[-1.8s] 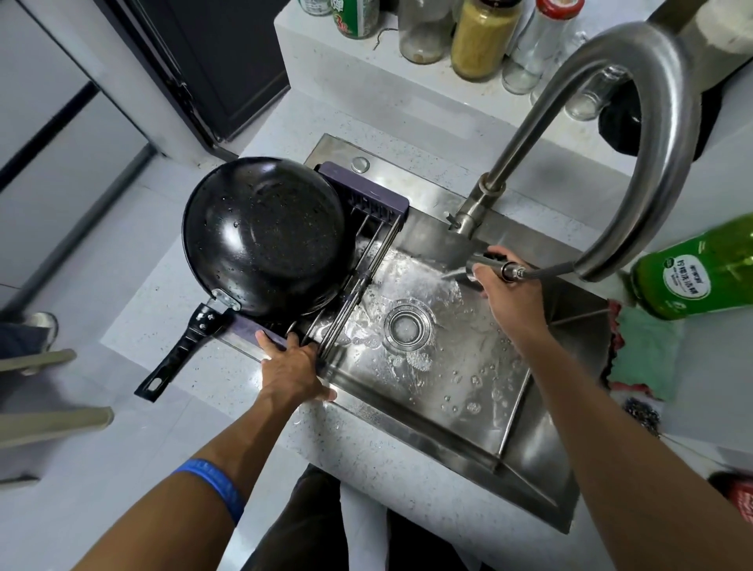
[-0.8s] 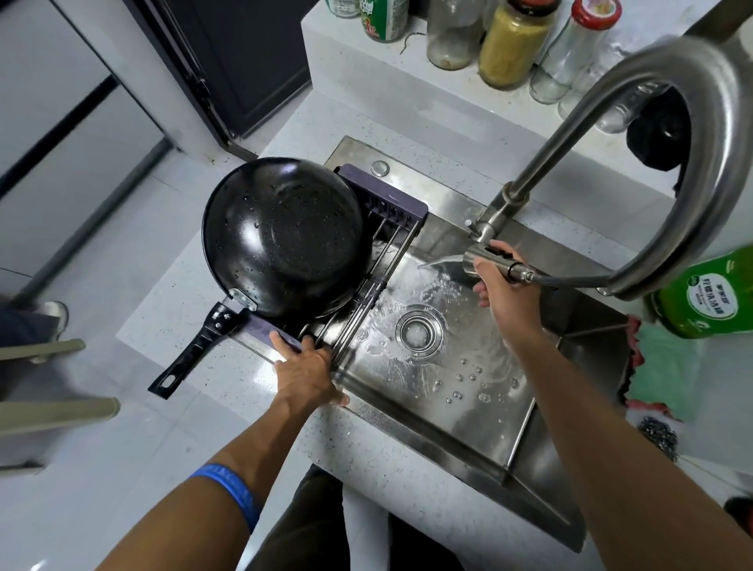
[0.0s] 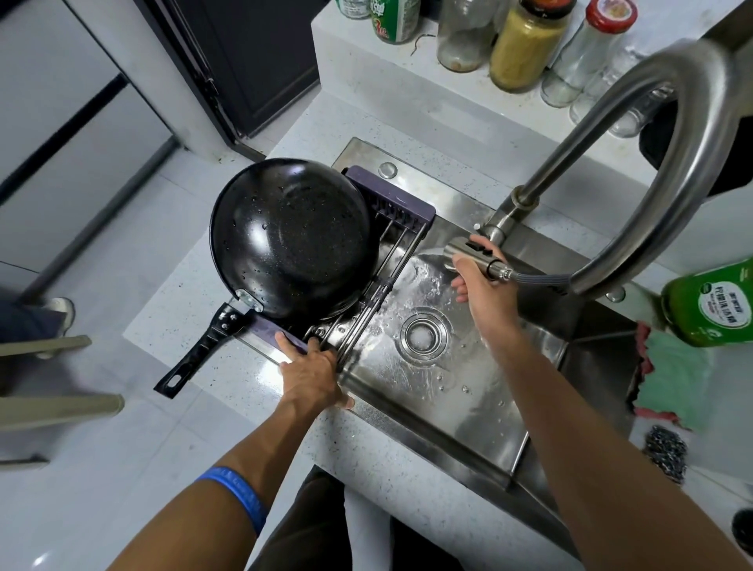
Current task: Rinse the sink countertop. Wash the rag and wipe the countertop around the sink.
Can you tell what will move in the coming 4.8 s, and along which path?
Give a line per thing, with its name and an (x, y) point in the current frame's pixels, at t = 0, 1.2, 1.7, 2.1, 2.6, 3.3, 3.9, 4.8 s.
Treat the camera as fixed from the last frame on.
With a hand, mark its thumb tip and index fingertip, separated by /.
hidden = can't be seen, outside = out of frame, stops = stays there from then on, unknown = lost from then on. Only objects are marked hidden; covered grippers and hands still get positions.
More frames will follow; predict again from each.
steel faucet with pull-out spray head: (475, 258) (484, 270) (510, 279) (601, 317) (556, 363) (533, 302) (552, 324) (552, 324)
green and pink rag: (671, 377) (671, 377) (671, 377) (671, 377) (671, 377) (671, 377) (684, 366) (473, 375)
left hand: (352, 402)/(332, 358) (354, 402)/(332, 357) (354, 401)/(335, 357) (353, 400)/(330, 353) (353, 402)/(331, 354) (344, 373)/(325, 349) (504, 397)/(505, 384) (469, 333)/(478, 343)
right hand: (459, 260)/(468, 238) (471, 271)/(479, 251) (497, 284)/(504, 264) (574, 324)/(588, 341) (532, 361)/(540, 382) (512, 290)/(520, 313) (662, 383)/(669, 388) (482, 348)/(471, 344)

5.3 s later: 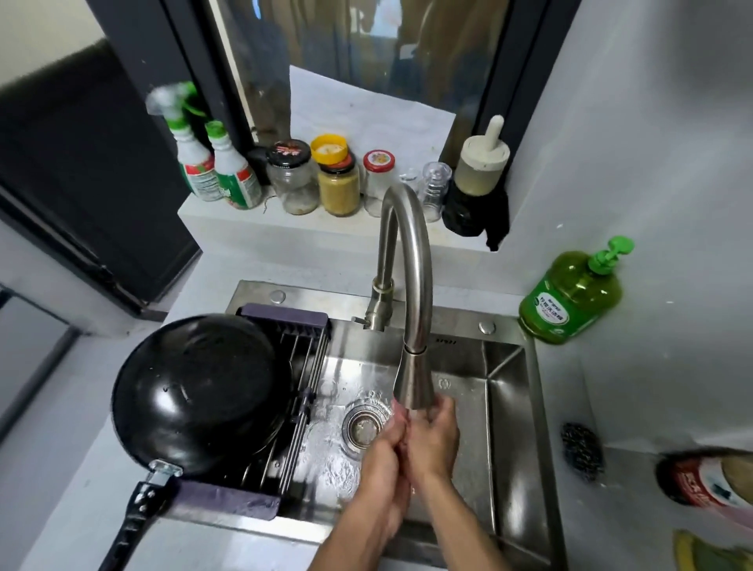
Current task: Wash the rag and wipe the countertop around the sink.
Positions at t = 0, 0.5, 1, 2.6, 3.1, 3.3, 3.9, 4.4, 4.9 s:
green and pink rag: (396, 452) (402, 459) (405, 445) hidden hidden hidden hidden (399, 446) (464, 463)
left hand: (399, 419)/(422, 419) (385, 426)/(393, 399) (378, 436)/(387, 441) (407, 417)/(422, 419) (390, 402)/(415, 423) (393, 413)/(418, 418) (397, 407)/(418, 420) (370, 409)/(380, 411) (445, 482)/(454, 481)
right hand: (400, 405)/(409, 406) (409, 430)/(399, 437) (418, 404)/(423, 400) (406, 405)/(396, 403) (385, 404)/(380, 411) (396, 410)/(390, 421) unknown

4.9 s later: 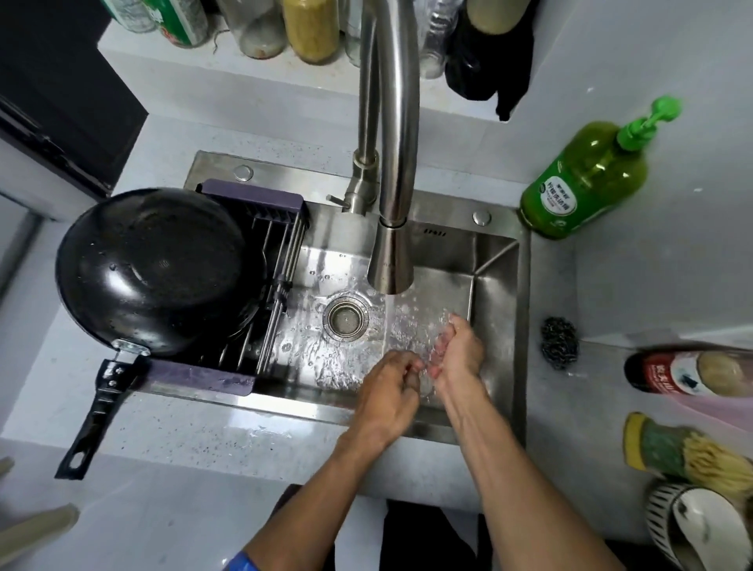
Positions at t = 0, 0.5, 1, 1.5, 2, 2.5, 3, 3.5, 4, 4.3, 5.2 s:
green and pink rag: (440, 351) (505, 316) (545, 357) (532, 478) (499, 475) (473, 453) (231, 421) (121, 419) (111, 387) (76, 373) (121, 195)
black wok: (155, 272) (155, 272) (155, 272) (155, 272) (155, 272) (155, 272) (164, 269) (156, 272) (180, 275) (185, 276) (162, 271)
left hand: (419, 367)/(428, 367) (493, 273)/(512, 265) (523, 350)/(503, 299) (486, 450)/(500, 429) (439, 513)/(452, 514) (319, 490)/(323, 489) (83, 454)/(72, 429) (45, 449)/(58, 422) (74, 434)/(92, 429) (66, 380)/(59, 362) (109, 224)/(122, 190)
right hand: (448, 315)/(445, 334) (524, 302)/(484, 302) (582, 323)/(550, 317) (584, 470)/(583, 474) (531, 463)/(527, 450) (439, 470)/(465, 434) (204, 444)/(231, 403) (114, 419)/(129, 388) (85, 415)/(79, 426) (87, 413)/(93, 439) (90, 304)/(97, 323)

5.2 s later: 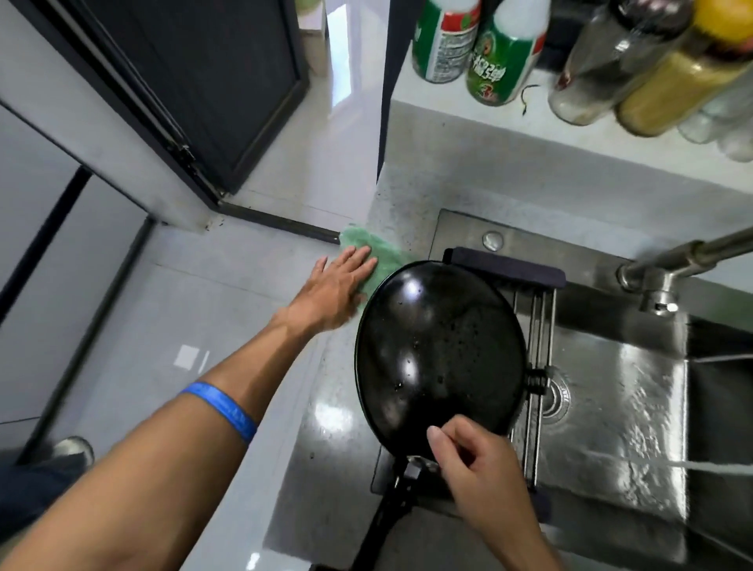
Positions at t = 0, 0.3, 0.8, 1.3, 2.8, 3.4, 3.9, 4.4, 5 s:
green and pink rag: (374, 259) (419, 224) (426, 198) (524, 220) (743, 486) (736, 484) outside (734, 464) outside
left hand: (360, 291)/(373, 253) (398, 242)/(435, 220) (409, 249)/(416, 231) (446, 239)/(443, 224) (744, 455)/(750, 460) (730, 469)/(739, 467) outside (750, 499)/(734, 487) outside
right hand: (427, 429)/(445, 459) (455, 253)/(442, 273) (437, 225)/(436, 191) (517, 250)/(532, 216) (741, 459)/outside (715, 443)/(714, 455) outside/(728, 445) (736, 413)/(732, 436) outside

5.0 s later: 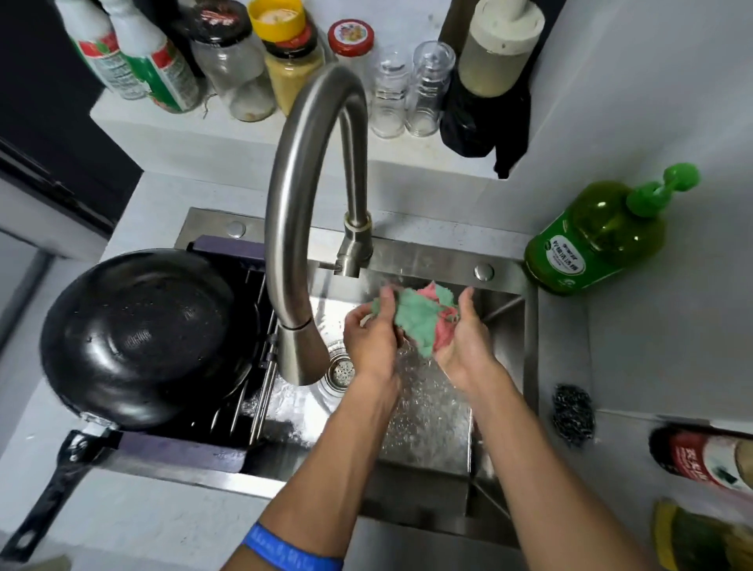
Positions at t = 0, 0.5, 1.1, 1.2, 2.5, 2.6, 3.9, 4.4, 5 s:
green and pink rag: (421, 316) (395, 236) (485, 251) (503, 248) (496, 261) (506, 269) (553, 362) (556, 371) (560, 422)
green dish soap pump bottle: (595, 237) (595, 237) (595, 237) (595, 237) (580, 209) (579, 209) (578, 233) stops
steel wool scrubber: (572, 413) (572, 413) (572, 413) (572, 413) (572, 413) (572, 413) (578, 436) (565, 434) (571, 327)
left hand: (392, 289)/(385, 304) (396, 349)/(400, 344) (445, 293)/(452, 284) (492, 252)/(499, 239) (620, 181)/(617, 160) (613, 182)/(610, 162) (579, 453)/(562, 415) (558, 443)/(553, 423) (563, 340)/(557, 322)
right hand: (462, 290)/(424, 303) (385, 255)/(390, 227) (470, 272)/(486, 239) (474, 275)/(488, 242) (505, 272)/(513, 250) (519, 272)/(523, 259) (565, 356)/(575, 338) (568, 358)/(572, 341) (557, 451)/(565, 413)

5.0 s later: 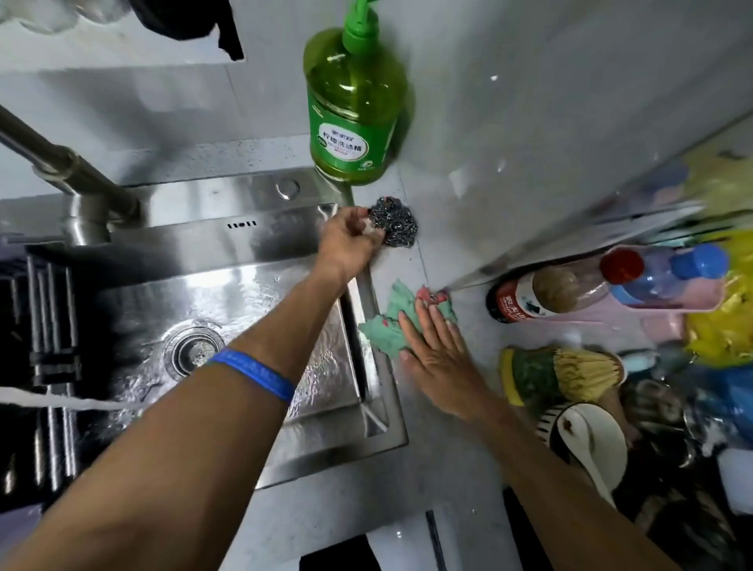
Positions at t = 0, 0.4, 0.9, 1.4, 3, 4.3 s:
steel faucet with pull-out spray head: outside outside outside outside (149, 295) (149, 295)
green and pink rag: (400, 320) (437, 360) (391, 441) (134, 449) (191, 349) (187, 368)
left hand: (378, 237)/(370, 221) (332, 324)/(335, 314) (226, 452)/(230, 445) outside (177, 339)/(200, 354) (164, 367)/(166, 363)
right hand: (403, 349)/(403, 310) (430, 392)/(433, 350) (341, 475)/(378, 426) (145, 448)/(156, 415) (189, 337)/(165, 351) (209, 318)/(187, 354)

